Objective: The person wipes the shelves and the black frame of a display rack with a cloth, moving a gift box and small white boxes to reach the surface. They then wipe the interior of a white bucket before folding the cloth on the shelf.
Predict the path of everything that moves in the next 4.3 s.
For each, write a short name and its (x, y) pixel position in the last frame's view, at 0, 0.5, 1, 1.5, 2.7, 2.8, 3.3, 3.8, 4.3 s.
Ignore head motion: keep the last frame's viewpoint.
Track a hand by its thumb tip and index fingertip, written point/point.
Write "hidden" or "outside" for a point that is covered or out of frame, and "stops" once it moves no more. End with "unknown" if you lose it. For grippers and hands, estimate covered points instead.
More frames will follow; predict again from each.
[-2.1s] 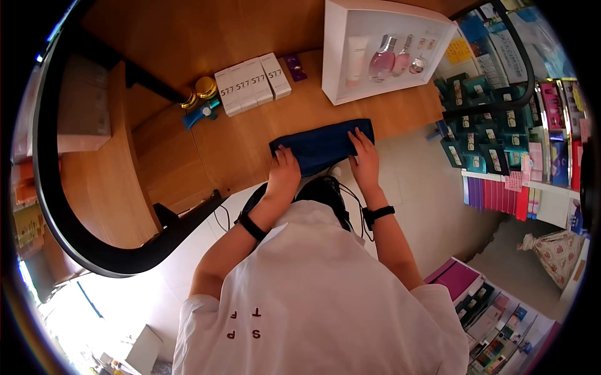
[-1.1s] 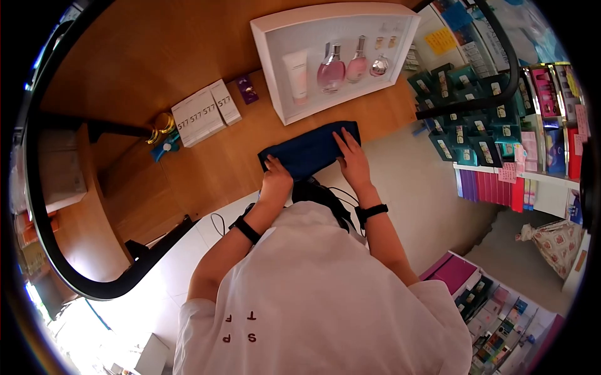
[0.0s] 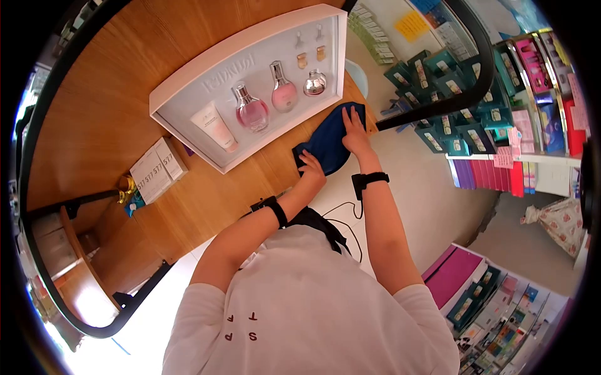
blue and gray cleaning cloth: (329, 140) (329, 140) (302, 172) (222, 226) (147, 293) (154, 283) (160, 277) (145, 292) (141, 298)
left hand: (308, 164)/(306, 151) (309, 166)/(305, 153) (272, 206)/(273, 195) (207, 257)/(205, 249) (143, 296)/(134, 291) (151, 289)/(143, 283) (156, 282)/(147, 275) (140, 291)/(132, 283) (148, 302)/(131, 292)
right hand: (348, 133)/(343, 105) (343, 128)/(344, 103) (323, 173)/(321, 146) (249, 220)/(236, 204) (154, 299)/(136, 285) (161, 289)/(147, 274) (168, 280)/(153, 267) (149, 301)/(132, 285) (147, 311)/(127, 295)

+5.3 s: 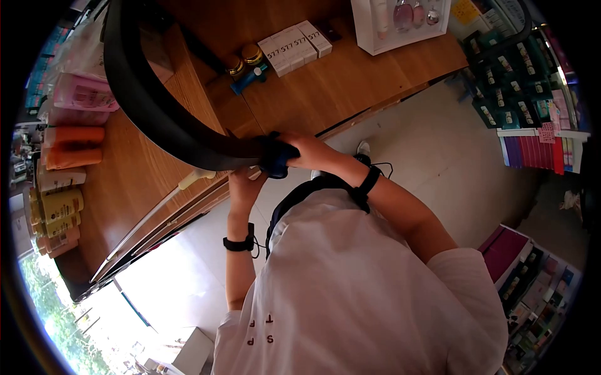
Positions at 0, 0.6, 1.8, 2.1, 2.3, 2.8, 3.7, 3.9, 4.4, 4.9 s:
blue and gray cleaning cloth: (276, 156) (264, 153) (267, 158) (266, 155) (267, 153) (277, 153) (265, 127) (264, 131) (258, 127) (278, 146)
left hand: (265, 171)/(254, 150) (266, 169)/(241, 150) (257, 175)/(239, 155) (262, 169)/(240, 153) (264, 168)/(242, 152) (278, 166)/(262, 149) (278, 164)/(262, 162) (279, 166)/(260, 161) (277, 166)/(260, 161) (267, 169)/(250, 163)
right hand: (287, 160)/(274, 141) (266, 168)/(251, 131) (280, 164)/(260, 135) (268, 167)/(250, 132) (269, 167)/(251, 133) (282, 160)/(269, 138) (278, 124)/(261, 106) (276, 136)/(257, 119) (264, 126)/(236, 113) (287, 142)/(263, 134)

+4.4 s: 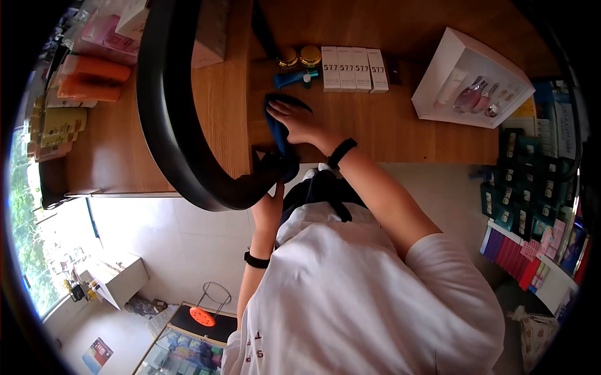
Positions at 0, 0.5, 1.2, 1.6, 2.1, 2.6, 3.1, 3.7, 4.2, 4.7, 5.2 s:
blue and gray cleaning cloth: (281, 133) (291, 159) (286, 174) (249, 177) (244, 156) (252, 104) (252, 107) (254, 104) (258, 103) (251, 132) (244, 169)
left hand: (282, 180)/(268, 168) (272, 176)/(259, 162) (257, 168)/(253, 157) (225, 157)/(223, 143) (238, 145)/(240, 129) (254, 78)/(256, 60) (260, 78)/(268, 60) (269, 80)/(278, 64) (258, 79)/(268, 62) (203, 127)/(206, 113) (201, 146)/(203, 135)
right hand: (287, 132)/(267, 106) (300, 157)/(283, 141) (297, 183)/(297, 160) (263, 195)/(272, 182) (252, 172)/(259, 157) (251, 142)/(263, 128) (254, 140)/(263, 126) (248, 131)/(261, 121) (250, 135)/(253, 127) (252, 142)/(256, 130) (249, 172)/(245, 162)

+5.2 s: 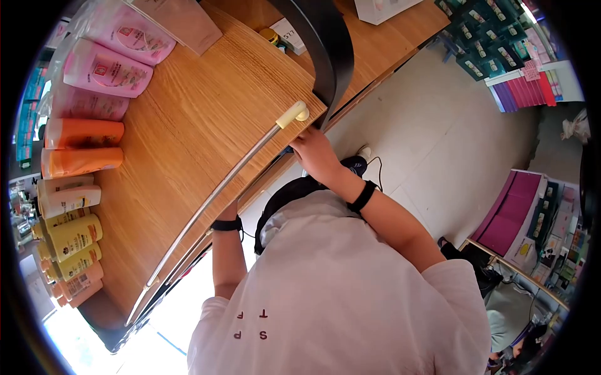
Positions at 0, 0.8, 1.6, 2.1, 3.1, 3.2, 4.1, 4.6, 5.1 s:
blue and gray cleaning cloth: (288, 150) (325, 156) (325, 152) (339, 118) (337, 139) (336, 141) (323, 134) (327, 123) (339, 97)
left hand: (232, 164)/(227, 155) (306, 133)/(306, 128) (303, 129)/(302, 122) (293, 131)/(290, 122) (292, 133)/(277, 118) (284, 136)/(268, 122) (299, 145)/(293, 134) (292, 139)/(293, 131) (332, 134)/(322, 143)
right hand: (296, 145)/(286, 138) (352, 158)/(340, 149) (353, 148)/(343, 140) (367, 91)/(354, 77) (369, 134)/(369, 119) (372, 136)/(370, 120) (326, 105)/(316, 98) (335, 97)/(331, 92) (341, 65)/(339, 55)

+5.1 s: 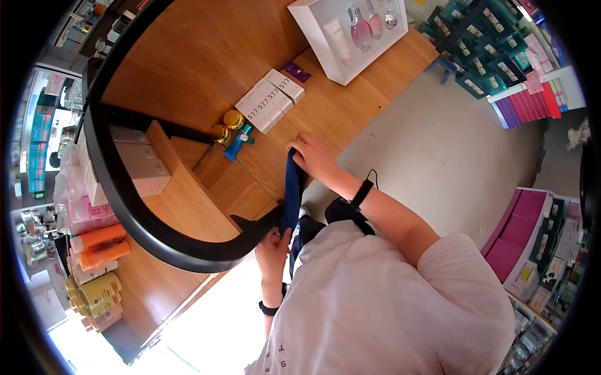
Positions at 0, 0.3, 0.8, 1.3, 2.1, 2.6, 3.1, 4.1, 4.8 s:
blue and gray cleaning cloth: (293, 191) (305, 182) (333, 133) (375, 106) (443, 64) (474, 19) (483, 12) (447, 47) outside
left hand: (287, 227)/(279, 234) (293, 214)/(291, 219) (319, 149)/(306, 136) (368, 127)/(362, 103) (428, 65)/(435, 54) (470, 18)/(479, 11) (477, 20)/(475, 8) (440, 49)/(437, 38) outside
right hand: (296, 155)/(292, 147) (316, 144)/(313, 132) (364, 115)/(359, 110) (406, 98)/(401, 92) (464, 78)/(463, 69) (479, 23)/(478, 14) (488, 8)/outside (454, 48)/(448, 35) outside

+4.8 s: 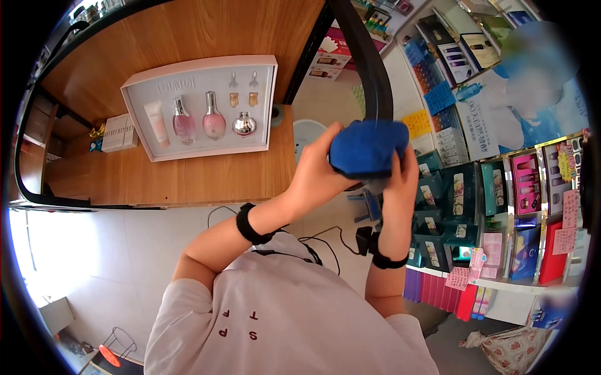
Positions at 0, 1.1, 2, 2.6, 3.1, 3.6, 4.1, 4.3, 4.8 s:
blue and gray cleaning cloth: (368, 150) (354, 47) (367, 125) (366, 110) (362, 77) (343, 33) (330, 14) (330, 15) (336, 36)
left hand: (364, 168)/(354, 139) (361, 45)/(356, 48) (368, 158)/(356, 109) (380, 147)/(362, 98) (378, 85)/(368, 71) (350, 30)/(350, 33) (335, 9)/(337, 13) (340, 14)/(341, 21) (351, 46)/(336, 49)
right hand: (385, 145)/(389, 130) (361, 16)/(366, 23) (378, 107)/(388, 101) (373, 86)/(390, 79) (356, 48)/(375, 54) (344, 14)/(362, 23) outside/(344, 5) outside/(342, 6) (332, 1)/(339, 11)

